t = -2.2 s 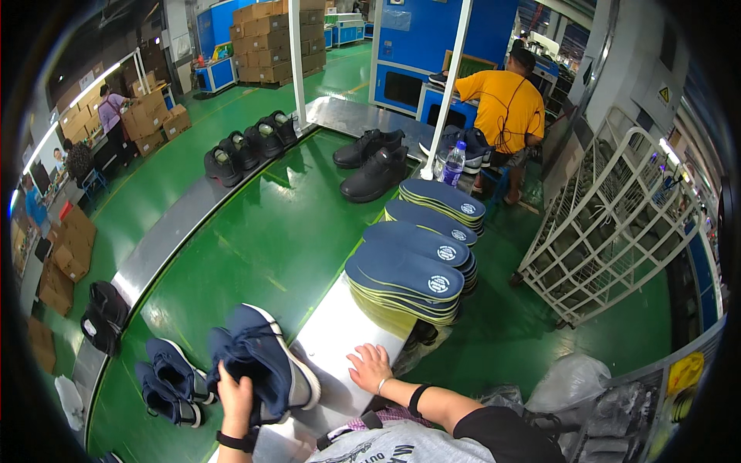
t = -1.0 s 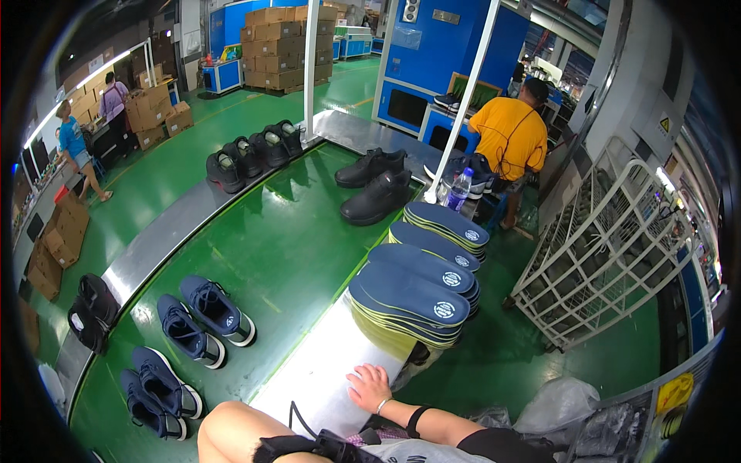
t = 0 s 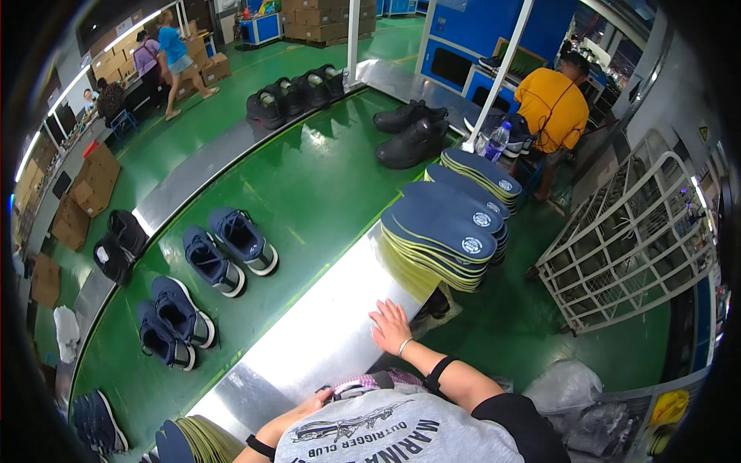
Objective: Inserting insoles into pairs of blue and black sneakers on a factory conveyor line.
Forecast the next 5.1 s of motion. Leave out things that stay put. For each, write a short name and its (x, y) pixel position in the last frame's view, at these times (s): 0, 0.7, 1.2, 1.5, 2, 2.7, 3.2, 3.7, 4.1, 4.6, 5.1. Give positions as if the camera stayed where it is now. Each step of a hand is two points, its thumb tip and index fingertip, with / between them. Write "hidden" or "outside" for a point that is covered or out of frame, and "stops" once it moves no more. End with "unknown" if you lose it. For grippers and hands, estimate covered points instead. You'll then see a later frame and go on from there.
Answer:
black sneaker: (412, 144) (412, 144) (412, 144) (412, 144) (412, 144) (412, 144) (407, 145) (399, 159) (365, 159) (351, 163) (355, 174)
left hand: (317, 398)/(327, 390) (339, 457)/(343, 456) outside outside outside (362, 384)/(355, 376) (391, 158)/(382, 162) (419, 146)/(393, 139) (361, 140)/(361, 133) (358, 148)/(354, 141) (345, 150)/(348, 152)
right hand: (374, 329)/(372, 315) (398, 359)/(392, 351) (386, 391)/(383, 390) (466, 413)/(467, 412) (479, 419)/(473, 418) (431, 361)/(422, 354) (390, 311)/(386, 297) (389, 333)/(387, 318) (390, 327)/(385, 309) (396, 316)/(390, 304) (400, 316)/(393, 305)

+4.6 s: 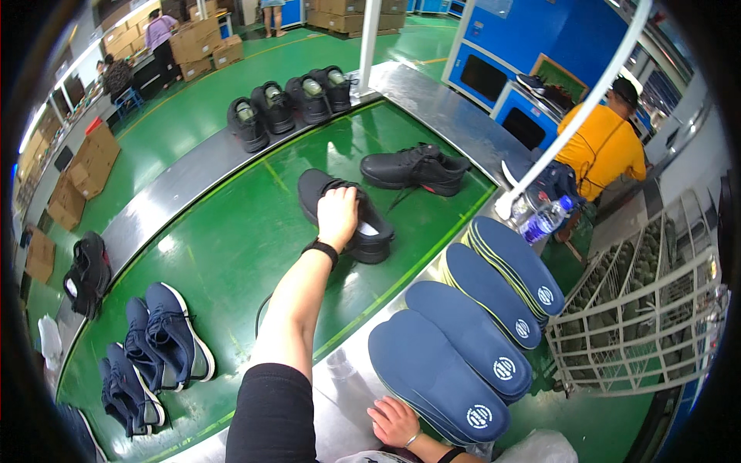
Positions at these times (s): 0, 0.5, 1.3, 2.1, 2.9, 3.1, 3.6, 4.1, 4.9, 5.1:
black sneaker: (346, 216) (343, 232) (334, 236) (333, 249) (366, 216) (375, 208) (380, 232) stops
left hand: (356, 200)/(352, 189) (338, 201)/(342, 202) (333, 215)/(333, 209) (335, 214)/(338, 217) (354, 189)/(356, 185) (365, 209)/(360, 199) (307, 358)/(300, 344) (345, 430)/(314, 399) outside/(452, 460) outside
right hand: (377, 422)/(372, 410) (381, 423)/(375, 410) (383, 421)/(378, 409) (387, 418)/(382, 406) (385, 419)/(379, 406) (382, 417)/(377, 404) (374, 412)/(370, 398) (393, 449)/(390, 444) outside outside

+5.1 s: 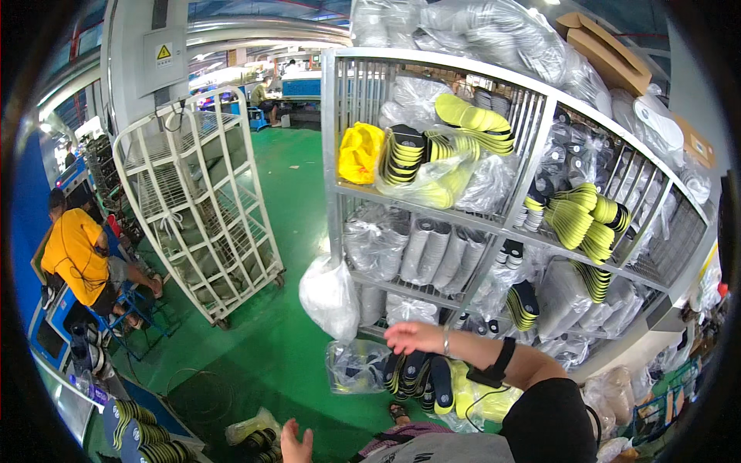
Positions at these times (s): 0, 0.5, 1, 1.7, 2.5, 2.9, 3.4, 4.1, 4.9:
stack of black and yellow insoles: (484, 138) (484, 138) (484, 141) (411, 175) (303, 340) (271, 408) outside outside outside
stack of black and yellow insoles: (472, 115) (472, 115) (472, 118) (449, 184) (346, 313) (303, 377) (280, 442) outside outside
white elastic band: hidden hidden hidden (441, 181) (354, 357) (318, 419) outside hidden hidden
left hand: (310, 432)/(295, 419) (365, 266)/(357, 259) (470, 97)/(448, 98) (407, 169)/(428, 171) (327, 361)/(321, 331) (290, 431)/(288, 396) outside/(266, 458) outside unknown
right hand: (391, 339)/(386, 336) (505, 147)/(511, 144) (494, 134)/(505, 140) (475, 246)/(487, 230) (361, 327)/(341, 296) (313, 393)/(292, 364) (294, 459)/(252, 429) outside unknown

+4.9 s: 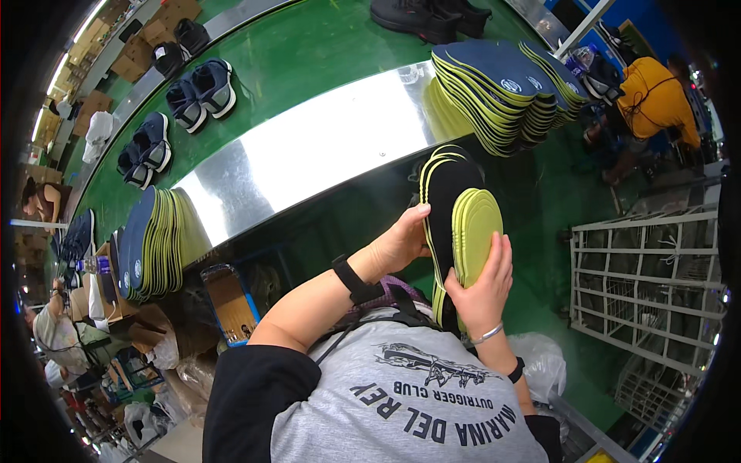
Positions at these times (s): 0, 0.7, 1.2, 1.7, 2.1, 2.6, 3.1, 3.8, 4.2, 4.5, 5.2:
stack of black and yellow insoles: (438, 222) (443, 220) (403, 184) (392, 254) (429, 232) (403, 208) (362, 125) (372, 102) (379, 86) (379, 86) (373, 89)
stack of black and yellow insoles: (468, 243) (471, 244) (467, 247) (463, 260) (478, 272) (448, 245) (399, 211) (423, 91) (334, 89) (295, 87) (336, 116)
white elastic band: hidden hidden hidden (430, 247) (460, 281) (437, 253) (344, 128) (364, 98) (379, 77) (379, 77) (370, 102)

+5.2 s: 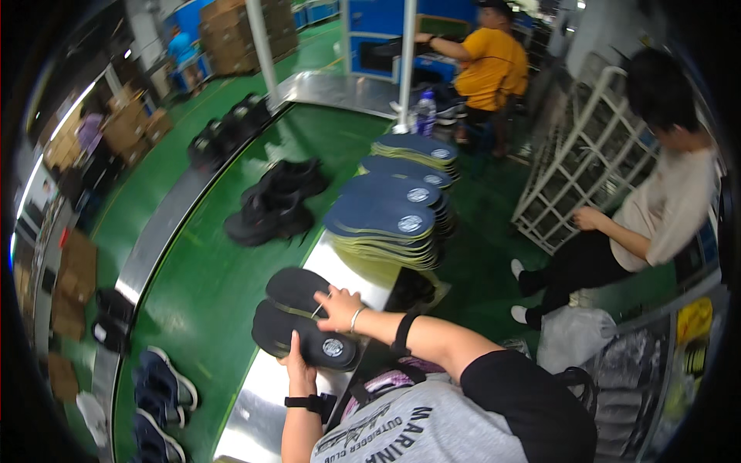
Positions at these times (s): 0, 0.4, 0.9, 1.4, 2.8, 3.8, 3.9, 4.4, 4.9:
stack of black and yellow insoles: (310, 297) (320, 296) (324, 301) (323, 299) (327, 304) (327, 304) (327, 304) (320, 306) (335, 281)
stack of black and yellow insoles: (301, 337) (309, 334) (306, 333) (306, 333) (306, 333) (306, 333) (306, 333) (309, 334) (318, 317)
left hand: (297, 334)/(293, 332) (294, 332)/(257, 330) (314, 302)/(304, 288) (314, 300)/(303, 286) (297, 308)/(292, 292) (315, 299)/(301, 287) (302, 310)/(282, 301) (312, 343)/(298, 340) (303, 322)/(305, 332)
right hand: (323, 326)/(320, 295) (321, 323)/(333, 301) (382, 358)/(394, 353) (432, 369)/(434, 373) (416, 385)/(414, 384) (440, 373)/(431, 371) (443, 372)/(436, 370) (363, 329)/(361, 303) (368, 313)/(366, 283)

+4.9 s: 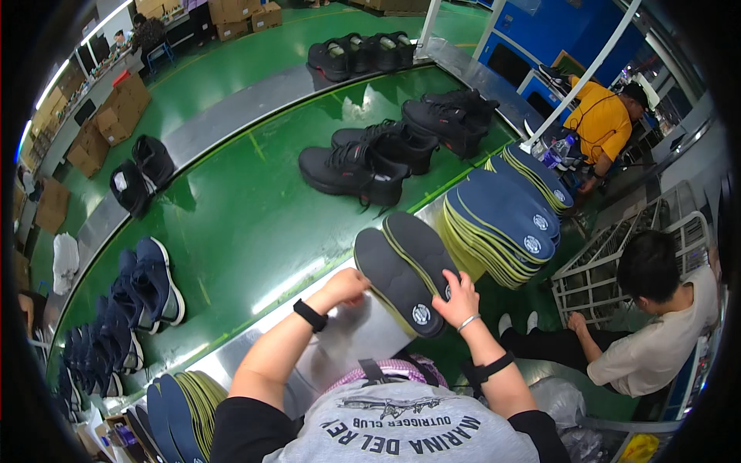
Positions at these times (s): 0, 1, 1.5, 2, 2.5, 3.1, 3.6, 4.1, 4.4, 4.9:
black sneaker: (352, 175) (309, 176) (260, 303) (264, 318) (253, 326) stops
black sneaker: (390, 145) (341, 158) (320, 305) (322, 304) (326, 300) (327, 309) (334, 309) stops
left hand: (371, 279)/(366, 288) (330, 162)/(332, 158) (306, 342)/(308, 330) (300, 380)/(296, 359) (328, 351)/(304, 318) (327, 327)/(321, 309) (322, 295)/(314, 285) (320, 291)/(320, 280) (319, 289)/(320, 278) (315, 290)/(319, 284)
right hand: (436, 299)/(447, 271) (419, 306)/(431, 279) (375, 319)/(374, 287) (372, 321)/(373, 295) (352, 320)/(343, 284) (334, 302)/(323, 281) (334, 304)/(331, 290) (334, 288)/(329, 290) (335, 287)/(328, 287) (402, 269)/(410, 251)

